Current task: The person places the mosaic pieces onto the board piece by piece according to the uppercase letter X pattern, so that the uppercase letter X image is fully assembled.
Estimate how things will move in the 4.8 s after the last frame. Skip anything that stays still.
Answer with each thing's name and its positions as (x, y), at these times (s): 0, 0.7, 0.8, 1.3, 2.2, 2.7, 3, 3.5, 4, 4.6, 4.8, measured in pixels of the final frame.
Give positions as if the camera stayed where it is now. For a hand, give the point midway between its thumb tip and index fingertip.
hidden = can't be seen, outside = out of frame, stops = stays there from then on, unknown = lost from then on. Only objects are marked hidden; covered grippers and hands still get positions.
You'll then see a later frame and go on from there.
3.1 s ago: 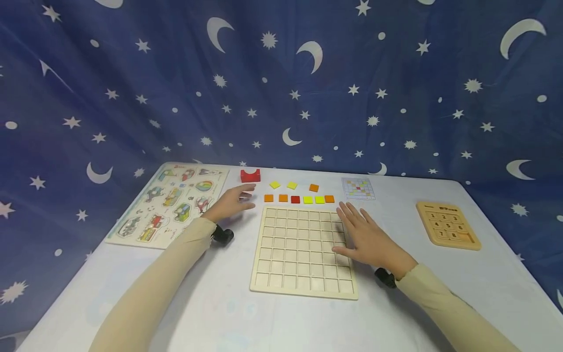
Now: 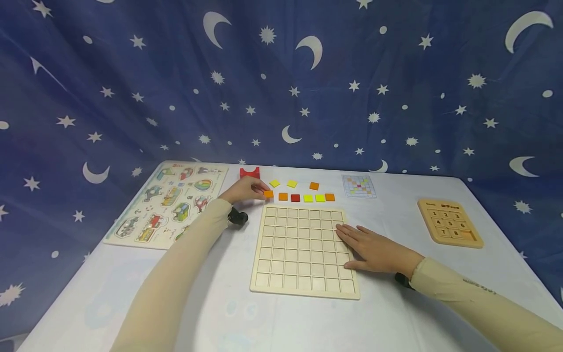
orange square tile: (268, 195) (271, 210) (274, 214) (276, 218) (281, 221) stops
left hand: (266, 196) (269, 211) (272, 214) (275, 218) (279, 221) (279, 222) (278, 223) (276, 207) (278, 195) stops

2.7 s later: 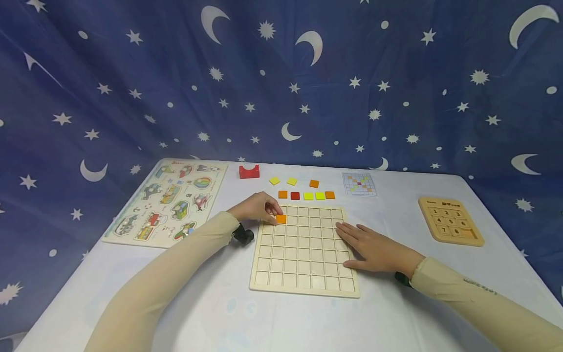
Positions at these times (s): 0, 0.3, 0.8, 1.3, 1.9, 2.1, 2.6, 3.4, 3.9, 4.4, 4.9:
orange square tile: (282, 195) (282, 195) (282, 195) (282, 195) (283, 194) (283, 195) (283, 194) (283, 193) (282, 194) (281, 203) (284, 215)
left hand: (279, 221) (278, 221) (276, 205) (278, 193) (280, 196) (280, 196) (280, 196) (280, 195) (280, 196) (278, 205) (282, 218)

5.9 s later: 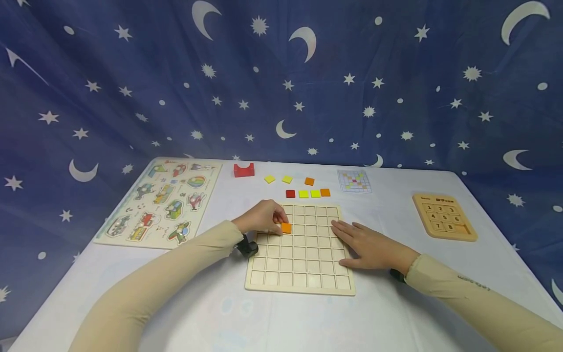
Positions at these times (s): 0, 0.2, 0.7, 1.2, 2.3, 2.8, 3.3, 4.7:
red square tile: (290, 194) (290, 194) (290, 194) (290, 194) (291, 193) (279, 191) (280, 191) (289, 217)
left hand: (284, 230) (284, 230) (285, 230) (284, 203) (287, 193) (275, 191) (277, 192) (286, 220)

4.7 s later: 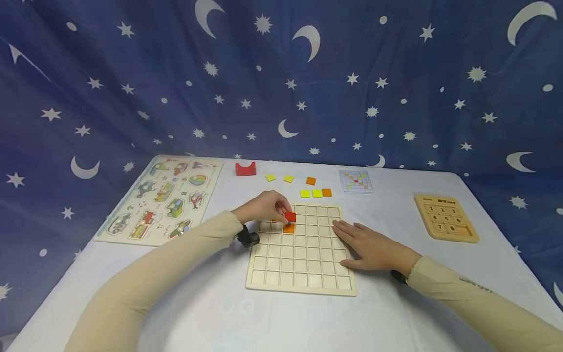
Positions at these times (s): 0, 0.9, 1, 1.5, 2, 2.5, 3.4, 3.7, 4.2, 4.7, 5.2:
red square tile: (290, 217) (301, 240) stops
yellow square tile: (305, 194) (305, 194) (305, 194) (305, 194) (305, 194) (305, 194) (305, 193) (306, 193) (307, 191) (312, 214) (311, 227)
left hand: (288, 219) (297, 242) (297, 242) (297, 241) (298, 237) (297, 191) (303, 195) (302, 194) (304, 193) (308, 215) (307, 230)

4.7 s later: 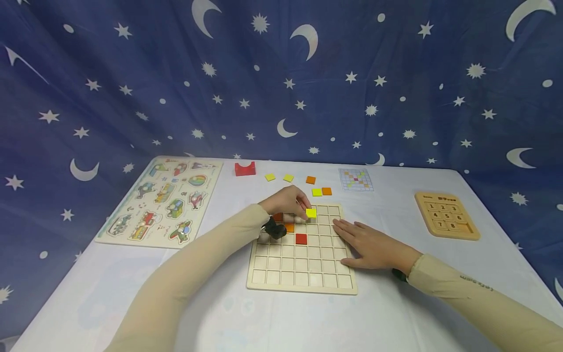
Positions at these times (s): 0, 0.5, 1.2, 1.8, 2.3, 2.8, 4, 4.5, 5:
yellow square tile: (311, 213) (311, 227) stops
left hand: (308, 215) (307, 229) (307, 229) (308, 219) (310, 192) (313, 193) (303, 193) stops

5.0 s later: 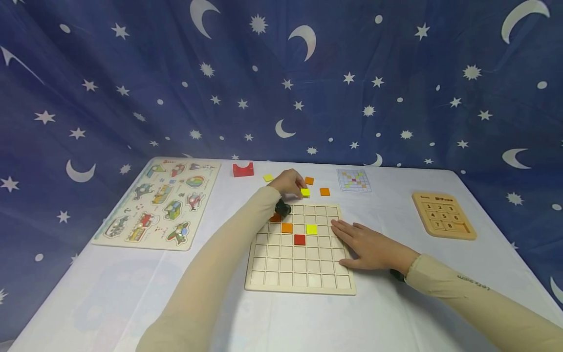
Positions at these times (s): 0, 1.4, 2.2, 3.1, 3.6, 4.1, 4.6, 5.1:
yellow square tile: (305, 193) (322, 220) stops
yellow square tile: (268, 178) (268, 178) (268, 178) (268, 178) (268, 178) (272, 181) (273, 182) (267, 193)
left hand: (303, 194) (317, 219) (318, 218) (287, 181) (266, 175) (270, 181) (271, 184) (265, 193)

